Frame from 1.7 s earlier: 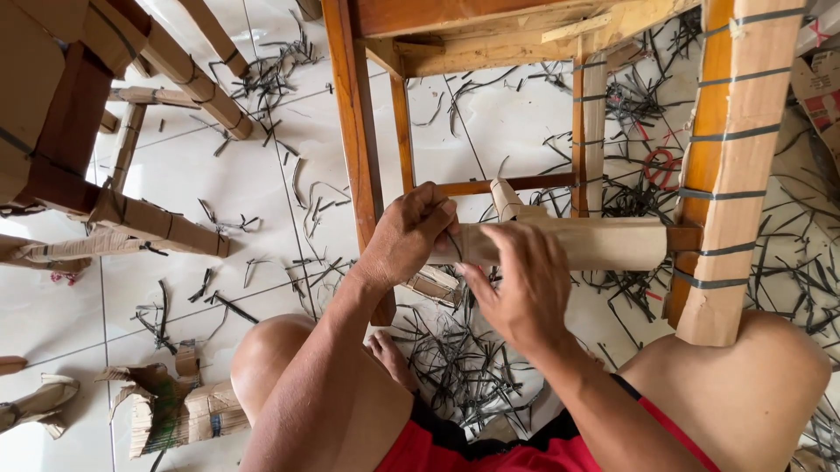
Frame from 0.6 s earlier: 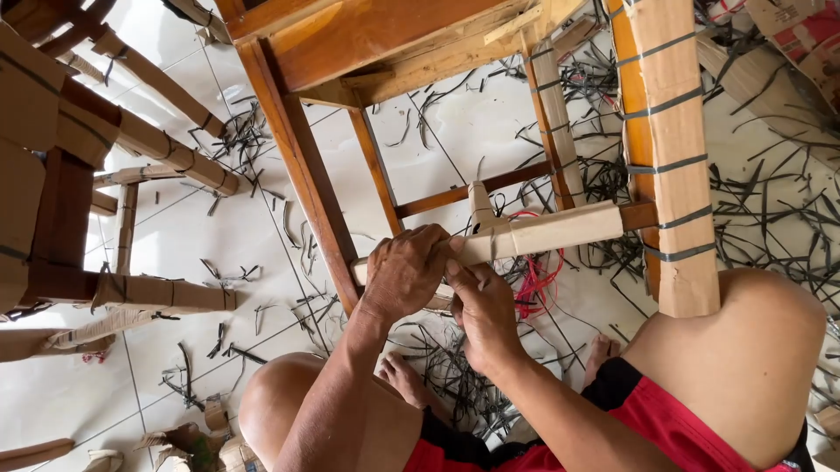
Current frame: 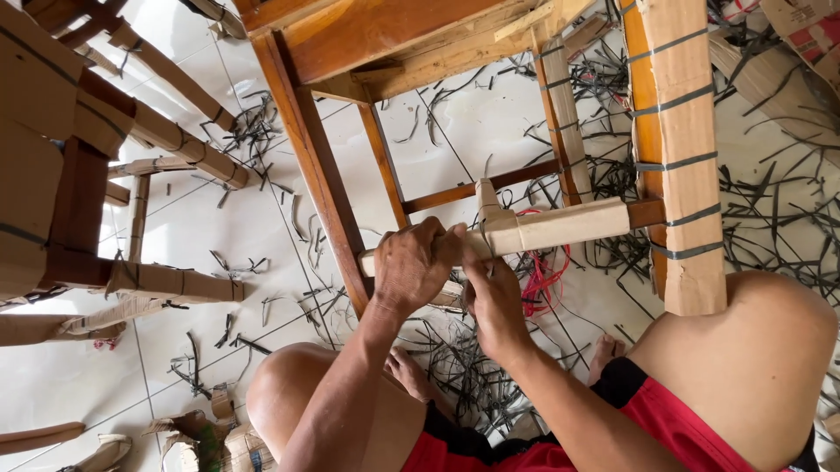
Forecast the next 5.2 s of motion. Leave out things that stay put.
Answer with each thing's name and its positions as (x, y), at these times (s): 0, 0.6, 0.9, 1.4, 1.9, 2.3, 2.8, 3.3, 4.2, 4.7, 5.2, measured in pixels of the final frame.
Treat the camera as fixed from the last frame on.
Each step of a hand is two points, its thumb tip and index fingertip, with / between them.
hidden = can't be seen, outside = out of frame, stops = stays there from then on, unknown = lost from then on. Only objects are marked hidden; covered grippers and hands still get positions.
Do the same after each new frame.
left hand: (461, 227)/(441, 254) (445, 212)/(431, 214) (446, 217)/(427, 212) (440, 226)/(442, 221) (435, 225)/(444, 228) (440, 232)/(446, 234) (440, 241)/(448, 233) (446, 262)/(448, 251) (442, 249)/(445, 255) (435, 244)/(442, 256) (434, 247)/(439, 252)
right hand: (468, 243)/(466, 264) (440, 231)/(436, 232) (437, 232)/(440, 231) (433, 232)/(427, 230) (446, 290)/(444, 295) (448, 250)/(449, 251) (451, 246)/(453, 249) (449, 244)/(452, 246) (464, 236)/(460, 238) (467, 242)/(466, 242) (452, 265)/(448, 267)

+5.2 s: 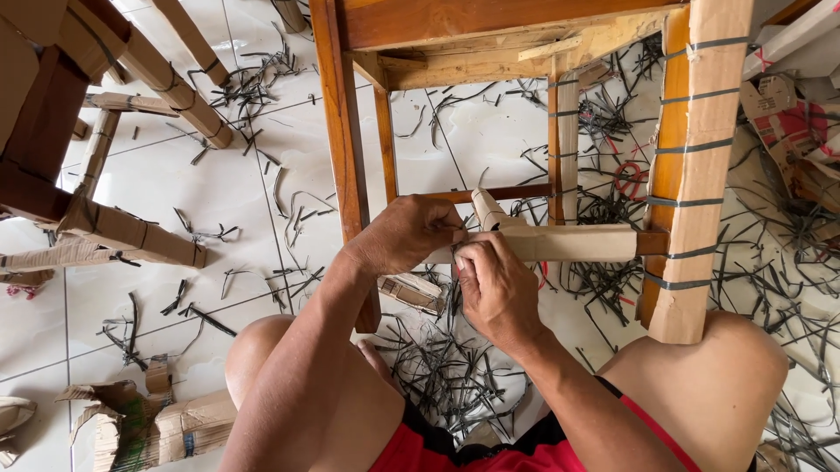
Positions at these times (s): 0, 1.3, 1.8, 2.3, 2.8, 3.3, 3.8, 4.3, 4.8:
right hand: (466, 257)/(461, 259) (461, 259)/(464, 255) (457, 257)/(459, 250) (453, 250)/(464, 248) (462, 251)/(463, 248) (466, 250)/(468, 241) (460, 250)/(468, 231) (483, 258)/(479, 238) (467, 257)/(468, 249)

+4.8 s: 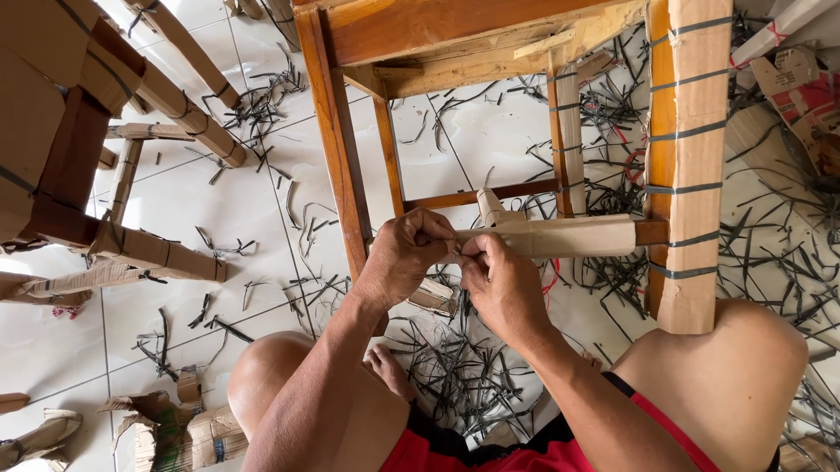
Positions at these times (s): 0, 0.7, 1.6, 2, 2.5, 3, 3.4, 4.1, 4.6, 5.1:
folded cardboard sleeve: (511, 239) (511, 239) (511, 239) (511, 239) (543, 239) (552, 239) (516, 239) stops
left hand: (445, 250)/(452, 242) (440, 247)/(449, 239) (443, 256)/(450, 255) (451, 243)/(449, 248) (446, 234)/(445, 244) (449, 238)/(446, 242) (442, 229)/(438, 233) (446, 227)/(440, 230) (443, 232)/(445, 223) (445, 222)/(439, 235)
right hand: (464, 261)/(465, 252) (469, 260)/(462, 250) (464, 259)/(461, 256) (466, 258)/(457, 249) (474, 239)/(471, 223) (474, 230)/(469, 236) (471, 262)/(461, 266) (460, 261)/(455, 274) (462, 262)/(455, 271) (461, 269)/(457, 279)

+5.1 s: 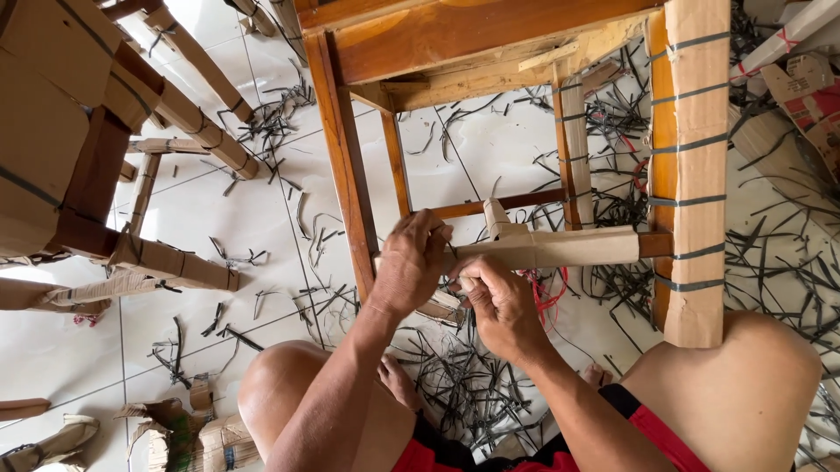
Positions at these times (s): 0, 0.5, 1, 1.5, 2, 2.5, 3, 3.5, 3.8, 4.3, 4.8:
black rubber tie strip: (454, 260) (462, 261) (467, 257) (469, 263) (473, 255) (467, 251) (462, 258) (461, 258) (454, 256) (451, 255) (452, 249)
left hand: (451, 229)/(444, 242) (464, 225)/(462, 239) (464, 243)/(460, 249) (461, 249)/(461, 243) (463, 264)/(470, 259) (455, 256)/(464, 255) (449, 255)/(458, 255) (452, 247)/(450, 232) (449, 249)/(446, 224) (438, 253)/(440, 222) (445, 257)/(440, 223)
right hand: (466, 275)/(463, 286) (467, 276)/(458, 287) (472, 282)/(465, 290) (487, 264)/(481, 268) (480, 258)/(474, 255) (476, 264)/(471, 231) (469, 261)/(464, 250) (469, 263)/(465, 260) (459, 261)/(454, 243) (458, 256)/(454, 255) (468, 254)/(462, 254)

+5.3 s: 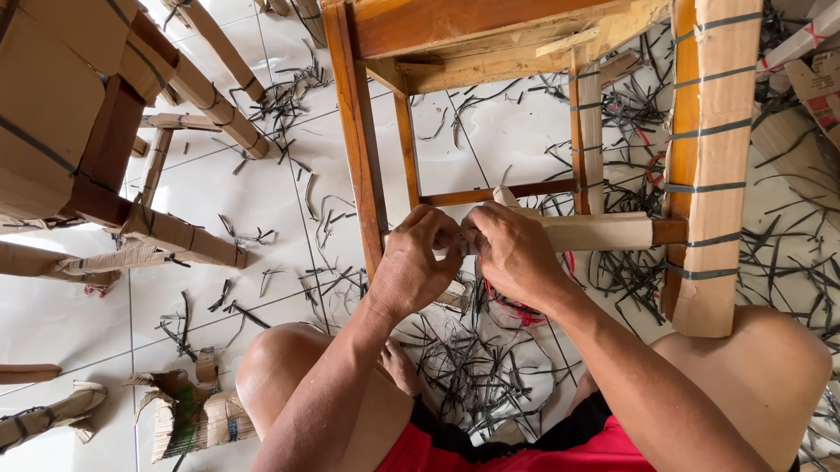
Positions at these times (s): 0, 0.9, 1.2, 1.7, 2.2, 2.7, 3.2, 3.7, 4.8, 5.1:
black rubber tie strip: (467, 241) (471, 238) (473, 238) (473, 239) (476, 236) (501, 237) stops
folded cardboard sleeve: (551, 233) (551, 233) (551, 233) (551, 233) (600, 223) (611, 230) (635, 251) (703, 256) (732, 249) (778, 245)
left hand: (456, 248)/(456, 240) (461, 241)/(460, 241) (464, 239)/(460, 241) (462, 244)/(462, 242) (464, 255)/(469, 250) (579, 241)/(584, 200) (551, 238)/(557, 225) (554, 247)/(572, 216) (637, 201)/(590, 247) (646, 205)/(590, 246)
right hand: (478, 233)/(471, 237) (476, 229)/(477, 234) (467, 228)/(477, 234) (475, 227)/(475, 228) (488, 205)/(482, 203) (541, 282)/(535, 271) (582, 246)/(585, 226) (614, 223)/(603, 238) (571, 280)/(568, 296) (612, 327)/(619, 341)

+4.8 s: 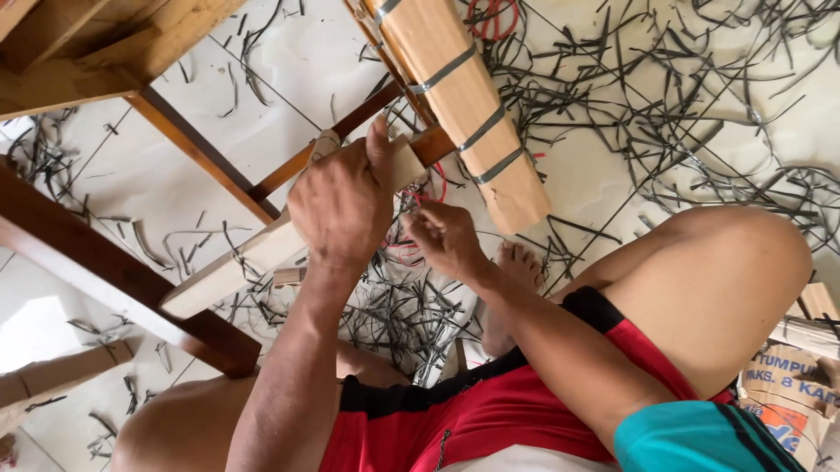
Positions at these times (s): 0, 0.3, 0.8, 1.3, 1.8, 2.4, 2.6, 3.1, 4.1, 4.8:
black rubber tie strip: hidden hidden hidden hidden hidden hidden (426, 206) (440, 205) (389, 273) (420, 177)
left hand: (371, 119)/(374, 190) (374, 121)/(368, 192) (380, 126)/(370, 186) (374, 124)/(367, 178) (359, 122)/(360, 158) (364, 123)/(363, 163) (362, 126)/(360, 157) (366, 121)/(361, 152) (396, 201)/(374, 167) (393, 204)/(373, 169)
right hand: (408, 216)/(416, 233) (509, 212)/(523, 221) (507, 227)/(529, 218) (472, 186)/(467, 184) (439, 232)/(434, 234) (488, 216)/(497, 190) (427, 206)/(430, 208) (418, 229)/(415, 225) (401, 296)/(387, 283) (448, 165)/(436, 167)

